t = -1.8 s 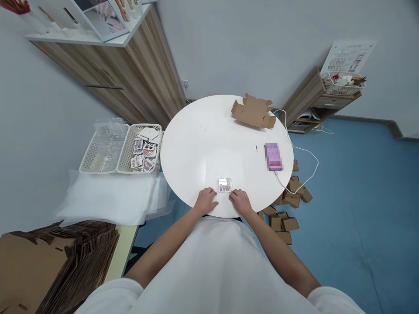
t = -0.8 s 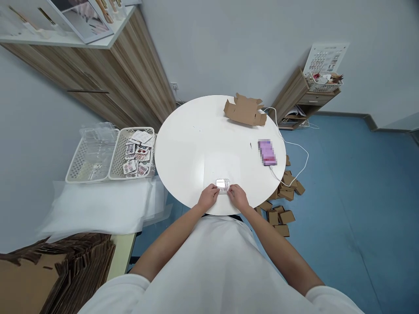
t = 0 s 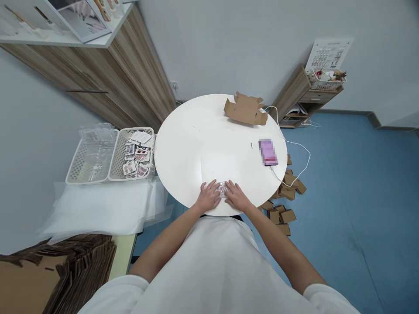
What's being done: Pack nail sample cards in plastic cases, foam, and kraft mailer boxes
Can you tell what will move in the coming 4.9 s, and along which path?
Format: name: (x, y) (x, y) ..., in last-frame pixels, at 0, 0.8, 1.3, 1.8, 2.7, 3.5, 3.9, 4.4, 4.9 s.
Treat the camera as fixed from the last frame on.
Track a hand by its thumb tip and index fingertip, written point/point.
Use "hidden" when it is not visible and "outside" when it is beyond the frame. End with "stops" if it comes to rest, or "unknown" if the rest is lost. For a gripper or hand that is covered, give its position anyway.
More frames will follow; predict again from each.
white foam wrapping sheet: (221, 175) (218, 176) (219, 180) (220, 181) (219, 179) stops
left hand: (219, 198)/(220, 197) (220, 185)/(219, 182) (215, 182)/(215, 181) (212, 181)/(214, 176) (216, 197)/(221, 187) (217, 202)/(223, 188) (214, 204)/(221, 193) (207, 191)/(195, 186) (215, 193)/(214, 190)
right hand: (227, 200)/(225, 197) (225, 183)/(225, 183) (224, 180)/(224, 180) (228, 179)/(229, 175) (233, 186)/(234, 184) (225, 192)/(223, 185) (227, 193)/(227, 184) (225, 193)/(224, 184) (222, 194)/(220, 185)

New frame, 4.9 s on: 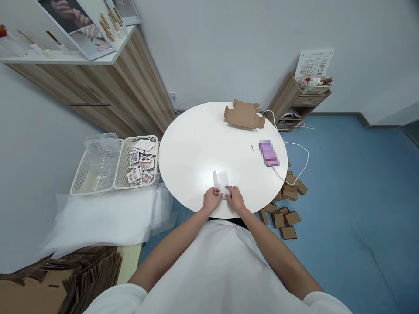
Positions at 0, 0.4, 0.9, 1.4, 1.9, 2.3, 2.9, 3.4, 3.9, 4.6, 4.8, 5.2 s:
white foam wrapping sheet: (221, 183) (220, 183) (220, 182) (222, 185) (223, 193) (221, 188) (221, 187) (220, 186) (185, 173) (170, 163) stops
left hand: (222, 195)/(220, 192) (227, 206)/(230, 198) (222, 199)/(225, 190) (222, 203)/(224, 188) (219, 201)/(221, 196) (217, 190)/(212, 183) (215, 192)/(213, 185) (215, 193)/(213, 187) (181, 180)/(178, 176) (174, 174)/(166, 166) (174, 177)/(166, 169) (166, 202)/(163, 196)
right hand: (228, 196)/(226, 187) (227, 191)/(226, 188) (227, 193)/(226, 186) (229, 200)/(221, 187) (227, 199)/(227, 200) (226, 188)/(229, 185) (228, 195)/(226, 188) (227, 189)/(227, 188) (192, 176)/(194, 175) (178, 166)/(180, 163) (181, 168)/(183, 162) (176, 186)/(175, 183)

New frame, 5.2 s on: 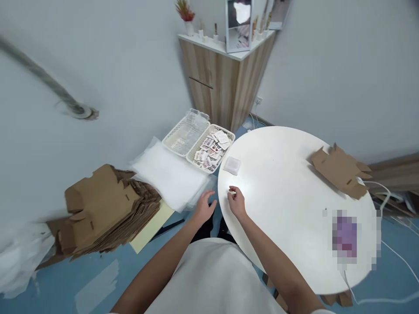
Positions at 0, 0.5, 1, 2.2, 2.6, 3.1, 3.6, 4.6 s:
kraft mailer box: (100, 204) (100, 204) (95, 208) (66, 211) (63, 214) (152, 199) (260, 227) (280, 226)
left hand: (215, 201)/(215, 193) (143, 214)/(142, 206) (117, 226)/(118, 219) (76, 228)/(92, 223) (78, 237)/(78, 224) (139, 214)/(125, 199) (222, 218)/(224, 209) (253, 239)/(260, 227)
right hand: (230, 193)/(229, 188) (156, 204)/(156, 196) (138, 195)/(138, 192) (112, 228)/(122, 213) unknown

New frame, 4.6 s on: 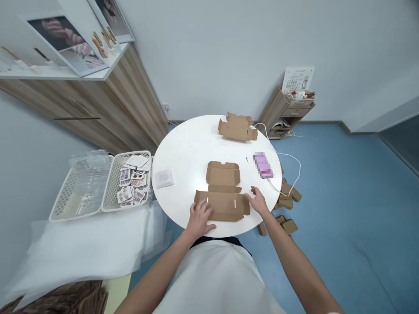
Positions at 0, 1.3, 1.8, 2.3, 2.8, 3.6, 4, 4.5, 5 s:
kraft mailer box: (223, 193) (218, 189) stops
left hand: (213, 220)/(212, 206) (210, 209)/(218, 190) (192, 211)/(182, 198) (203, 208)/(199, 200) (197, 204)/(198, 198) (204, 220)/(204, 188) (205, 218)/(204, 187) (208, 220)/(204, 188) (211, 221)/(206, 189)
right hand: (246, 192)/(250, 185) (227, 212)/(225, 189) (223, 212)/(222, 191) (221, 214)/(219, 191) (220, 219)/(217, 191) (220, 216)/(217, 193) (235, 205)/(242, 194) (227, 204)/(228, 199) (232, 203)/(232, 198)

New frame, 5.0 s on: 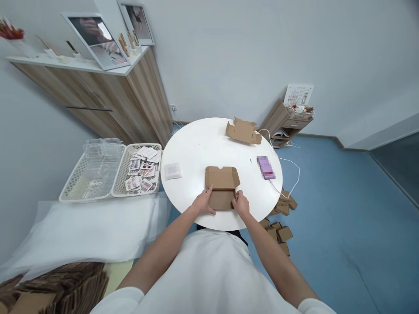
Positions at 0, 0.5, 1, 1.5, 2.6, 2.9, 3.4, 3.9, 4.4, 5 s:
white foam wrapping sheet: (172, 171) (172, 171) (172, 171) (172, 171) (192, 170) (228, 184) (228, 192) stops
kraft mailer box: (222, 188) (228, 186) (231, 183) (231, 179) (231, 179) (231, 179) (231, 179) (232, 182) stops
left hand: (216, 216)/(212, 186) (225, 207)/(218, 184) (228, 200)/(220, 183) (204, 194)/(192, 181) (190, 179)/(187, 172) (225, 193)/(223, 184) (232, 202)/(227, 198) (223, 197)/(213, 188) (225, 199)/(214, 191) (226, 200)/(215, 191)
right hand: (236, 201)/(236, 197) (245, 196)/(242, 191) (247, 194)/(246, 188) (246, 183)/(248, 177) (200, 174)/(198, 172) (233, 189)/(232, 187) (236, 200)/(233, 196) (249, 198)/(249, 192) (248, 198)/(247, 192) (246, 198)/(243, 184)

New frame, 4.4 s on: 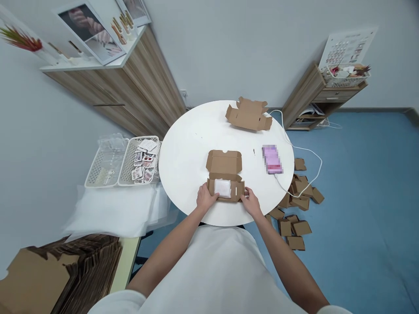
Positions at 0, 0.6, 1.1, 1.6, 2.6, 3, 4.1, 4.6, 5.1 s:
kraft mailer box: (225, 176) (225, 177) (225, 179) (226, 182) (218, 181) (218, 188) (217, 194) (215, 193) (213, 188)
left hand: (217, 194)/(208, 184) (218, 195)/(209, 184) (219, 195)/(210, 185) (217, 198)/(210, 184) (203, 181)/(206, 178) (205, 183)/(208, 182) (203, 195)/(204, 189) (200, 201)/(204, 188) (200, 186)/(202, 183)
right hand: (242, 195)/(244, 187) (239, 195)/(239, 179) (234, 189)/(236, 181) (237, 195)/(238, 181) (233, 187)/(235, 175) (231, 188)/(233, 181) (231, 203)/(234, 195) (226, 209)/(230, 194) (227, 186)/(227, 192)

